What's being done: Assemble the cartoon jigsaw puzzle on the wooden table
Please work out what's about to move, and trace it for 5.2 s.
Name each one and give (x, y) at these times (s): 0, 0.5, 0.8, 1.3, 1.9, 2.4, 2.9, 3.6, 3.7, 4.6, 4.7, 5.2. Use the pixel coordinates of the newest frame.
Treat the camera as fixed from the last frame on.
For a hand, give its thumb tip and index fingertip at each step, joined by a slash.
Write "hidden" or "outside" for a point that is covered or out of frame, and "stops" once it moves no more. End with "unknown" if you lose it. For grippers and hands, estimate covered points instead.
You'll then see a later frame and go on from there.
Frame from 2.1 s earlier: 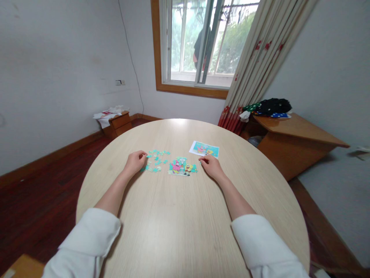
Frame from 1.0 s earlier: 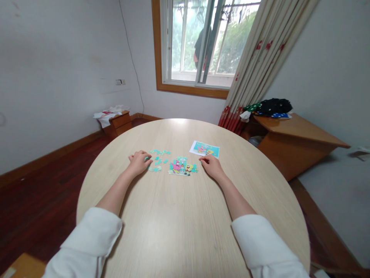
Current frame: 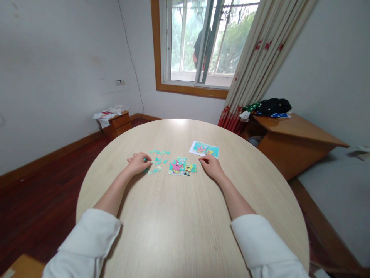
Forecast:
teal jigsaw piece: hidden hidden hidden hidden (150, 161) (151, 155) (148, 149) (150, 148) (150, 148) (170, 161) (171, 162) (172, 163)
left hand: (151, 162)/(151, 163) (151, 163)/(150, 163) (151, 163)/(150, 163) (151, 163)/(150, 163) (151, 163)/(150, 161) (154, 157)/(153, 155) (151, 149)/(150, 148) (153, 150)/(152, 147) (153, 151)/(153, 147) (172, 162)/(172, 159) (174, 164)/(174, 162) (174, 164)/(174, 163)
right hand: (202, 161)/(198, 160) (202, 160)/(198, 160) (202, 160)/(198, 160) (202, 160)/(198, 160) (202, 160)/(198, 160) (202, 160)/(198, 160) (202, 160)/(198, 160) (202, 160)/(198, 160) (202, 160)/(198, 160) (180, 161)/(176, 165) (175, 163)/(174, 169) (178, 161)/(178, 168)

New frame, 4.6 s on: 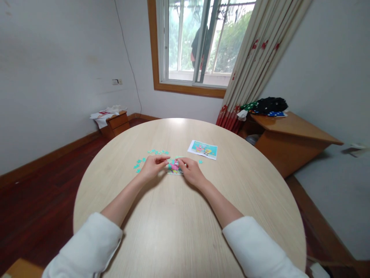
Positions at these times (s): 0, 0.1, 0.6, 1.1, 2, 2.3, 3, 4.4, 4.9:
teal jigsaw piece: (169, 161) (170, 162) (171, 163) (171, 165) (170, 166) (170, 167) (173, 165) (198, 156) (198, 152)
left hand: (171, 162)/(171, 159) (173, 164)/(173, 162) (172, 164)/(173, 163) (171, 165)/(172, 166) (170, 164)/(171, 166) (170, 163)/(170, 165) (169, 165)/(171, 166) (174, 172)/(177, 174) (176, 178)/(178, 176)
right hand: (178, 161)/(175, 165) (174, 163)/(173, 169) (177, 161)/(177, 168) (176, 161)/(178, 169) (176, 163)/(176, 170) (176, 164)/(172, 165) (175, 163)/(176, 166) (198, 155)/(200, 155) (199, 154)/(199, 150)

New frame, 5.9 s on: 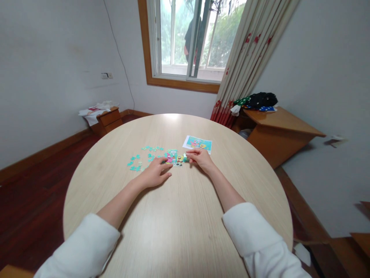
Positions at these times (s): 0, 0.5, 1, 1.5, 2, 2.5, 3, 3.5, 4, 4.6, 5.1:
right hand: (185, 155)/(186, 153) (184, 160)/(185, 160) (184, 162)/(185, 163) (183, 162)/(185, 163) (183, 162)/(185, 163) (182, 163)/(185, 163) (182, 164)/(186, 163) (184, 164)/(186, 164) stops

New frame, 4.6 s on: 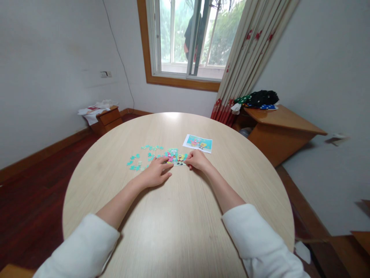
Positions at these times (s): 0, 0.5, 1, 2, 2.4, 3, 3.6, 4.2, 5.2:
left hand: (170, 174)/(174, 168) (170, 174)/(174, 167) (170, 174)/(174, 167) (171, 174)/(174, 166) (170, 173)/(174, 166) (170, 174)/(174, 166) (170, 173)/(174, 166) (170, 173)/(174, 166) (150, 155)/(152, 156)
right hand: (185, 163)/(187, 164) (186, 161)/(189, 163) (186, 163)/(189, 163) (186, 164)/(188, 163) (186, 164)/(188, 163) (186, 164)/(188, 163) (186, 164)/(188, 163) (186, 159)/(192, 160) (207, 142)/(215, 152)

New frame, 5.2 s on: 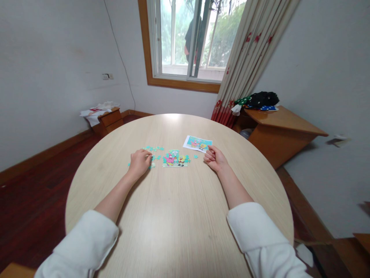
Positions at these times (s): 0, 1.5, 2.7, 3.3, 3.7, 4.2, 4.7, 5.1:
teal jigsaw piece: (151, 155) (153, 151) (153, 149) (153, 151) (153, 152) (153, 152) (151, 151) (142, 148)
left hand: (151, 156)/(153, 157) (154, 154)/(155, 151) (154, 150)/(153, 147) (155, 152)/(154, 150) (156, 155)/(155, 150) (157, 156)/(156, 149) (155, 152)/(153, 148) (144, 148)/(141, 146)

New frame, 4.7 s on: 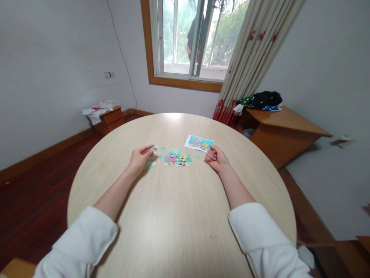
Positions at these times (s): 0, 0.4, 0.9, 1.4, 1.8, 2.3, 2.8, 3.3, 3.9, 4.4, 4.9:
teal jigsaw piece: (153, 149) (143, 146) (141, 147) (130, 151) (131, 154) (131, 154) (130, 155) (130, 155) (129, 155) (130, 154) (119, 146)
left hand: (156, 151)/(154, 146) (146, 146)/(143, 144) (142, 146)/(141, 144) (129, 149)/(130, 150) (129, 153)/(130, 154) (128, 147)/(127, 154) (126, 148)/(125, 155) unknown
right hand: (208, 145)/(217, 153) (208, 145)/(217, 153) (208, 145)/(217, 153) (208, 145)/(217, 153) (207, 145)/(216, 153) (207, 145)/(216, 153) (208, 145)/(216, 153) (207, 145)/(216, 153) (217, 139)/(220, 154) (218, 141)/(222, 154) (220, 142)/(222, 150)

